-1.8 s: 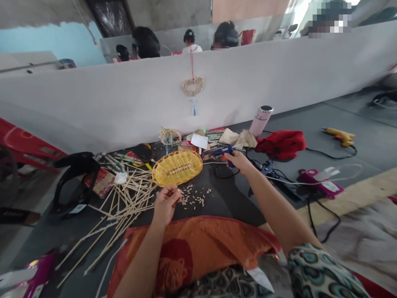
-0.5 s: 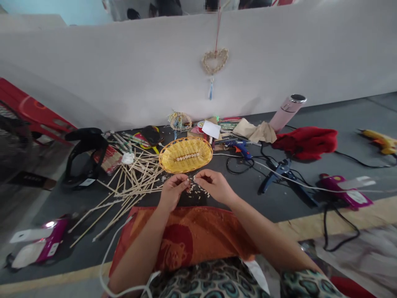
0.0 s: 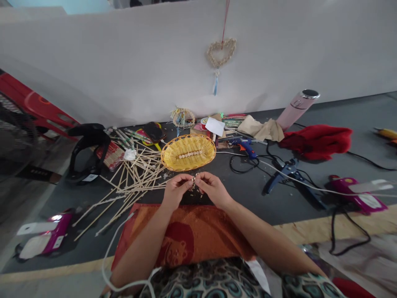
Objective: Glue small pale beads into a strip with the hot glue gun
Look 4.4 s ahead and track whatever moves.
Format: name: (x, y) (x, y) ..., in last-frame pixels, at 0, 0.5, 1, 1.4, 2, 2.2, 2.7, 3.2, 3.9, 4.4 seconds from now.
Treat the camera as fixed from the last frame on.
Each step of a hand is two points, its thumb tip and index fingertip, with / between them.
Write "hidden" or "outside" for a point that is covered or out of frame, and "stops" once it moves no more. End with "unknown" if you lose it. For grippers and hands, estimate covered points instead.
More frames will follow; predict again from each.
left hand: (193, 182)/(193, 179) (194, 183)/(193, 180) (194, 183)/(193, 181) (192, 182)/(191, 179) (195, 185)/(196, 182) (196, 187)/(197, 183) (196, 187)/(197, 183) (196, 186)/(197, 185) stops
right hand: (197, 180)/(196, 182) (197, 181)/(196, 185) (197, 181)/(196, 185) (205, 192)/(202, 195) (205, 181)/(200, 183) (203, 183)/(198, 184) (203, 185)/(197, 185) stops

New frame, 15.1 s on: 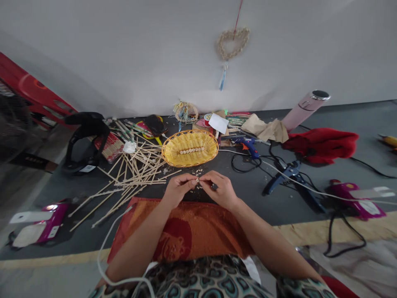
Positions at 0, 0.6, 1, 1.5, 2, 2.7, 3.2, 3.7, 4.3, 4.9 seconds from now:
blue hot glue gun: (249, 145) (249, 145) (249, 145) (250, 145) (258, 135) (219, 168) (218, 170) (218, 170) (221, 169) (252, 141)
small pale bead strip: (198, 180) (196, 178) (193, 176) (196, 177) (194, 177) (190, 174) stops
left hand: (197, 182)/(198, 180) (193, 179)/(195, 177) (191, 176)/(193, 178) (192, 179)/(194, 178) (192, 178)/(194, 178) (188, 175)/(190, 175) (188, 176)/(190, 176) (188, 176)/(190, 176) (187, 175)/(189, 174) (186, 173)/(188, 172)
right hand: (202, 182)/(199, 182) (212, 172)/(211, 179) (209, 173)/(208, 173) (245, 152)/(246, 146) (257, 141)/(256, 143) (224, 179)/(220, 176) (222, 180)/(219, 179) (223, 180)/(219, 178) (226, 179)/(221, 176) (250, 142)/(251, 147)

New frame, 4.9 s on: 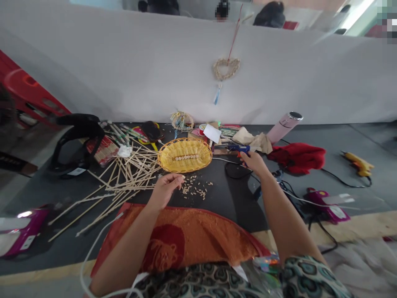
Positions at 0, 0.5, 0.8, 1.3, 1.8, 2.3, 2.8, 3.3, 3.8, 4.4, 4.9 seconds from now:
small pale bead strip: (184, 178) (185, 178) (186, 179) (190, 183) (192, 184) (192, 185) (192, 186) (193, 187) (192, 187) (192, 189) (178, 205)
left hand: (182, 178)/(184, 178) (184, 180)/(186, 179) (185, 181)/(187, 180) (190, 186)/(191, 189) (190, 186)/(192, 188) (191, 186)/(192, 188) (191, 188)/(192, 193) (192, 189)/(191, 194) (193, 189)/(191, 195) (193, 191)/(193, 194) (175, 205)/(178, 204)
right hand: (240, 151)/(241, 156) (206, 182)/(202, 181) (200, 181)/(198, 184) (195, 183)/(194, 186) (199, 184)/(195, 184) (197, 187)/(192, 186) (197, 189)/(192, 184) (195, 191)/(193, 190) (194, 192)/(191, 189) (195, 193)/(191, 191) (221, 202)/(218, 193)

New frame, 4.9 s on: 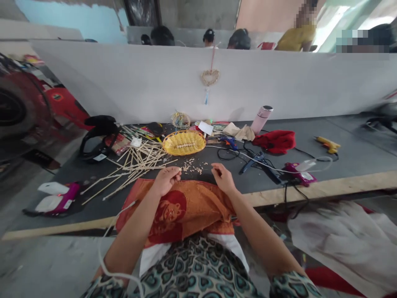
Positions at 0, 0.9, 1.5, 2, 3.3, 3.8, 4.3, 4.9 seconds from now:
blue hot glue gun: (231, 142) (231, 142) (231, 142) (231, 142) hidden (210, 162) (205, 169) (205, 169)

